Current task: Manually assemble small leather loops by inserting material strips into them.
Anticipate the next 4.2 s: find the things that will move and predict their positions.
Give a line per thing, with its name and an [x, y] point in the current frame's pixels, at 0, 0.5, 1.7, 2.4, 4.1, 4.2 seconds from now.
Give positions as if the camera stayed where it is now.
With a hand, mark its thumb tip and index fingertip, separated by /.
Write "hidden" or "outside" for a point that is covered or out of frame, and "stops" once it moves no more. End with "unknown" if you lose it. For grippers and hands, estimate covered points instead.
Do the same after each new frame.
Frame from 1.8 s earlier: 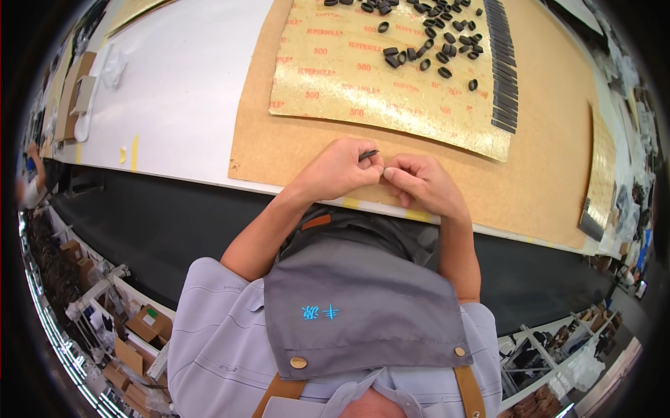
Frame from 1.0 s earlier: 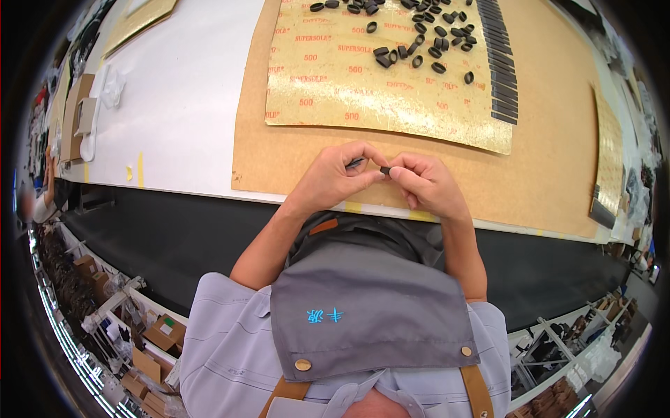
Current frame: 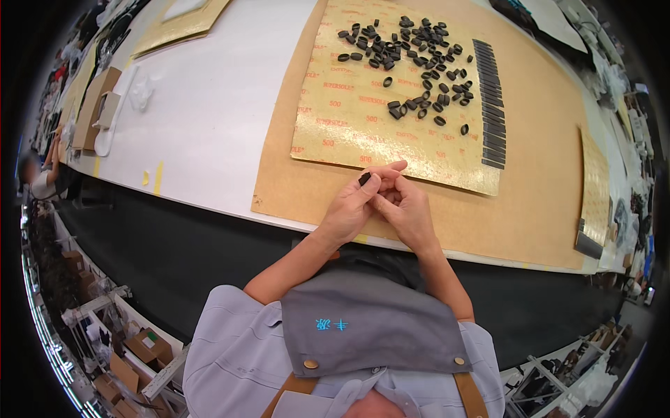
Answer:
black leather loop strip: hidden [367, 198] [395, 206] [399, 206] [391, 207] [391, 207]
black leather loop strip: [364, 179] [364, 174] [368, 189] [370, 191] [376, 193] [375, 193]
left hand: [372, 172]/[396, 174] [361, 161]/[385, 162] [391, 200]/[384, 201] [388, 202]/[381, 208] stops
right hand: [374, 192]/[375, 180] [378, 206]/[376, 204] [399, 205]/[394, 202] [401, 210]/[398, 205] stops

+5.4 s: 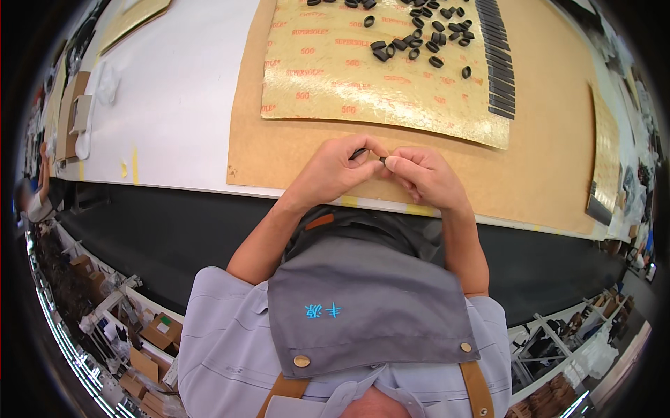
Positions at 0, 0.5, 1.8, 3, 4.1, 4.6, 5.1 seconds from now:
black leather loop strip: hidden hidden [386, 145] [384, 165] stops
black leather loop strip: [358, 154] [359, 155] [355, 140] [357, 149] [365, 148] stops
left hand: [377, 168]/[382, 159] [382, 168]/[384, 160] [372, 139]/[380, 142] [379, 163]/[371, 168] stops
right hand: [395, 161]/[390, 178] [389, 162]/[389, 180] [397, 143]/[395, 141] [391, 164]/[389, 162] [395, 163]/[396, 160] [394, 162]/[396, 161] unknown

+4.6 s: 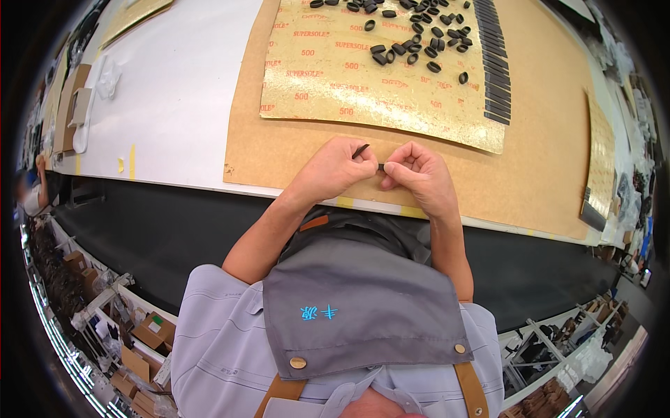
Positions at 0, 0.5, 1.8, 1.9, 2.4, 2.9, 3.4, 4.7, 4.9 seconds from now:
black leather loop strip: [381, 167] [380, 167] [383, 168] [382, 171] [392, 116] [401, 61] stops
black leather loop strip: [360, 150] [361, 151] [355, 155] [352, 158] [363, 153] [357, 155] [372, 147] [388, 166] [391, 167]
left hand: [373, 166]/[366, 173] [373, 166]/[364, 174] [372, 167]/[369, 169] [370, 170]/[368, 172] [381, 171]/[377, 168] [347, 128]/[383, 122] [356, 137]/[381, 136] [378, 164]/[371, 169] [379, 163]/[371, 168]

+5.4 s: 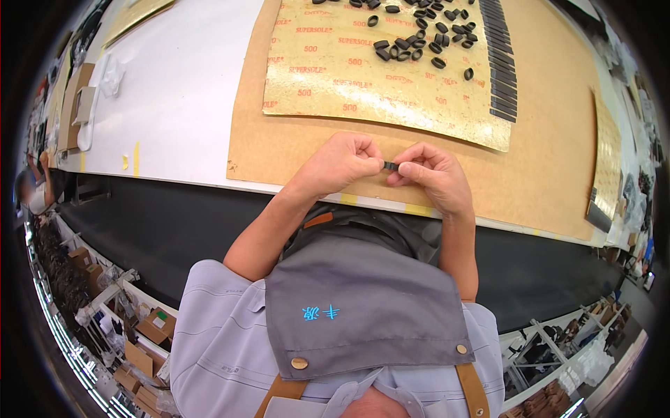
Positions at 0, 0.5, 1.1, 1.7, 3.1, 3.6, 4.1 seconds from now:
left hand: [382, 163]/[377, 166] [381, 165]/[376, 168] [382, 165]/[376, 169] [381, 168]/[376, 170] [379, 179]/[377, 176] stops

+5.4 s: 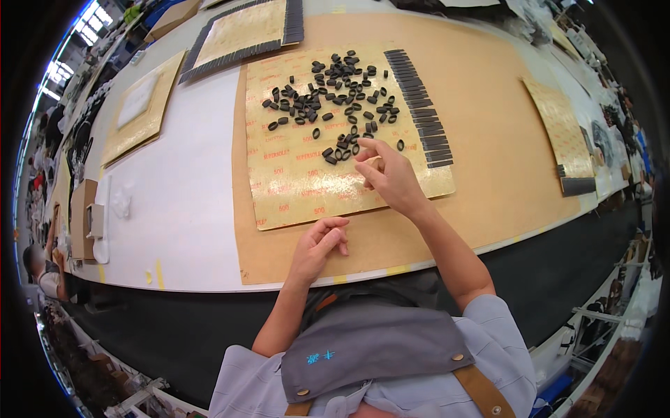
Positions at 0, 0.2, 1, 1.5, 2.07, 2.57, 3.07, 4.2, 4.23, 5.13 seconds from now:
bunch of black leather strips: [440, 162] [440, 162] [449, 161] [351, 224] [352, 224] [359, 231] [355, 226] [336, 239] [336, 240] [339, 246]
left hand: [336, 231]/[346, 223] [334, 230]/[347, 224] [348, 230]/[358, 227] [361, 215]/[377, 215] [356, 212]/[378, 217] [366, 220]/[377, 224] [366, 219]/[377, 219] [350, 232]/[360, 235] [352, 235]/[361, 240] [363, 250]/[360, 253]
right hand: [362, 166]/[361, 156] [443, 138]/[445, 135] [457, 163]/[458, 162] [438, 158]/[439, 155] [446, 157]/[447, 157] [441, 131]/[441, 132] [440, 125]/[440, 130] [380, 232]/[378, 231] [379, 234]/[375, 233] [374, 249]/[372, 246]

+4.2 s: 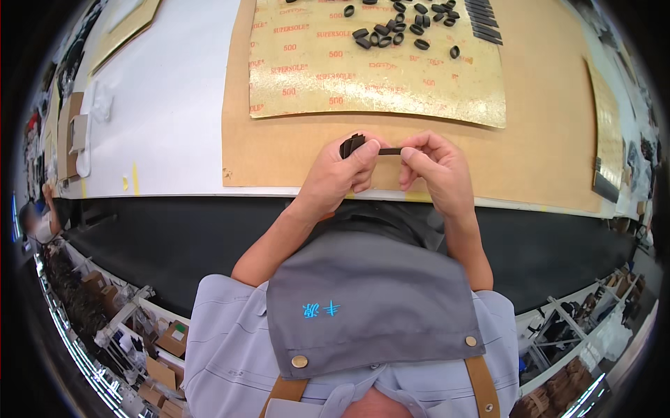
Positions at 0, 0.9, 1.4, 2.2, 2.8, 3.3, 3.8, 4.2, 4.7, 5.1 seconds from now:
bunch of black leather strips: [352, 145] [353, 154] [354, 152] [361, 152] [367, 154] stops
black leather loop strip: [390, 152] [390, 165] [387, 166] [395, 167] [389, 168] stops
left hand: [373, 143]/[383, 151] [383, 165]/[378, 168] [381, 164]/[378, 168] [380, 162]/[375, 170] [381, 164]/[374, 171] stops
right hand: [407, 150]/[402, 147] [397, 167]/[394, 163] [395, 167]/[394, 163] [409, 167]/[400, 161] [398, 168]/[399, 164] [396, 168]/[399, 162] [395, 168]/[399, 164] [394, 166]/[399, 164] [390, 168]/[392, 164] [395, 173]/[397, 182]

